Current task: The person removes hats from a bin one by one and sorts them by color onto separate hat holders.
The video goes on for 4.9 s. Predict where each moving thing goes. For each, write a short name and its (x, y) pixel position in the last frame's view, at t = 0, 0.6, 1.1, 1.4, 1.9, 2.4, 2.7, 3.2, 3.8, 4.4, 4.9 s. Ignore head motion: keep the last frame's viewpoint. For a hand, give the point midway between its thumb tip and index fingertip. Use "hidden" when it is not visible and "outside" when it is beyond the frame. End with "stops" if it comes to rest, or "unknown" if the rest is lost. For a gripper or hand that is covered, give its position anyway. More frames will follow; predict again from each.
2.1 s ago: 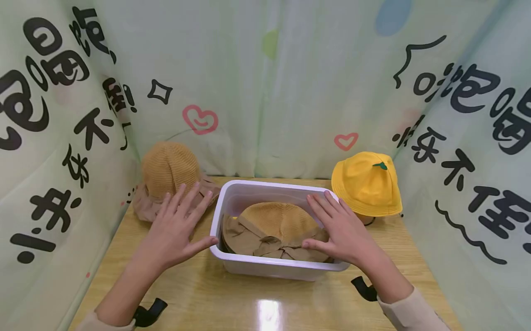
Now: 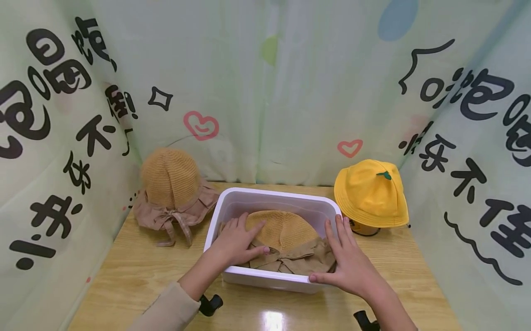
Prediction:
tan woven sun hat with brown brim and bow: (281, 241) (282, 240) (280, 239) (279, 239) (280, 239) (277, 235) (267, 226) (248, 201) (224, 175) (188, 146) (168, 136)
left hand: (274, 233) (271, 223) (266, 221) (268, 224) (264, 223) (262, 209) (256, 199) (230, 176) (193, 146) (142, 124) (122, 119)

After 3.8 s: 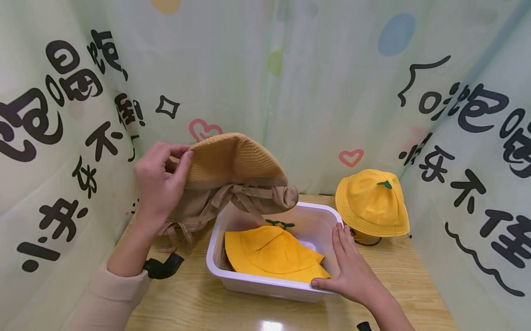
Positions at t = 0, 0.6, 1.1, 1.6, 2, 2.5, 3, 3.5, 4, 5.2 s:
tan woven sun hat with brown brim and bow: (230, 180) (195, 151) (176, 142) (176, 148) (175, 155) (172, 160) (169, 166) (174, 172) (181, 180) (191, 182)
left hand: (200, 151) (152, 130) (133, 125) (137, 130) (138, 135) (141, 134) (136, 135) (150, 132) (163, 132) (206, 158)
right hand: (329, 251) (328, 251) (329, 252) (329, 251) (331, 244) (278, 192) (232, 151) (218, 151) (212, 161) (218, 160)

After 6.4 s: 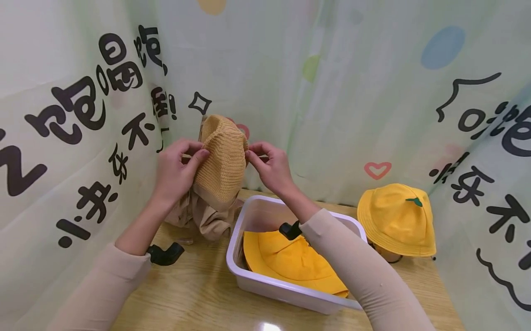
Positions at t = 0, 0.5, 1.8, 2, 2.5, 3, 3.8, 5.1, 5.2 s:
tan woven sun hat with brown brim and bow: (217, 177) (209, 177) (205, 176) (204, 176) (203, 178) (201, 180) stops
left hand: (216, 151) (201, 146) (188, 148) (187, 149) (187, 152) (185, 156) (231, 166) (223, 168) (221, 169)
right hand: (253, 152) (252, 153) (244, 159) (242, 161) (240, 164) (236, 167) (236, 168) (224, 166) (222, 168)

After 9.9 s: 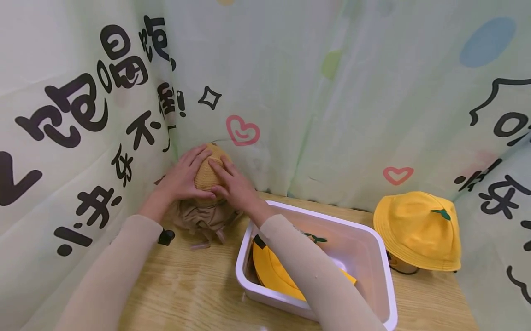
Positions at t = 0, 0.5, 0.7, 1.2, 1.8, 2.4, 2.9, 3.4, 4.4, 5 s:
yellow bucket hat with green sprout: (276, 271) (276, 271) (276, 271) (276, 271) (276, 271) (276, 271) (276, 271) (276, 271) (314, 282) (315, 281)
left hand: (221, 174) (223, 172) (223, 173) (223, 171) (255, 204) (274, 243) (276, 253) (276, 260) stops
right hand: (219, 174) (220, 172) (220, 174) (254, 181) (286, 198) (306, 218) (315, 232) (320, 246) (325, 258) (324, 250)

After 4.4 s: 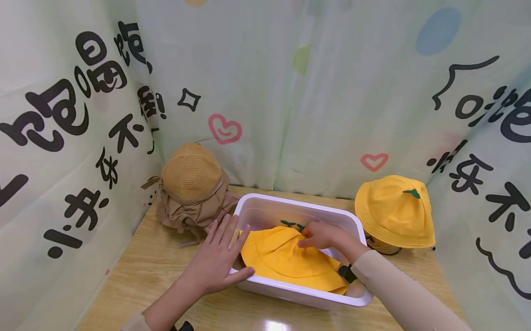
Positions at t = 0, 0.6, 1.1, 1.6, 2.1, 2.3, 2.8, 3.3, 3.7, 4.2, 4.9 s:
yellow bucket hat with green sprout: (289, 257) (289, 255) (290, 255) (293, 252) (300, 245) (301, 241) (304, 225) (311, 210) (324, 205) (340, 203) (363, 200)
right hand: (309, 243) (307, 236) (307, 230) (312, 225) (317, 219) (320, 216) (327, 202) (341, 190) (356, 183) (373, 178) (398, 174)

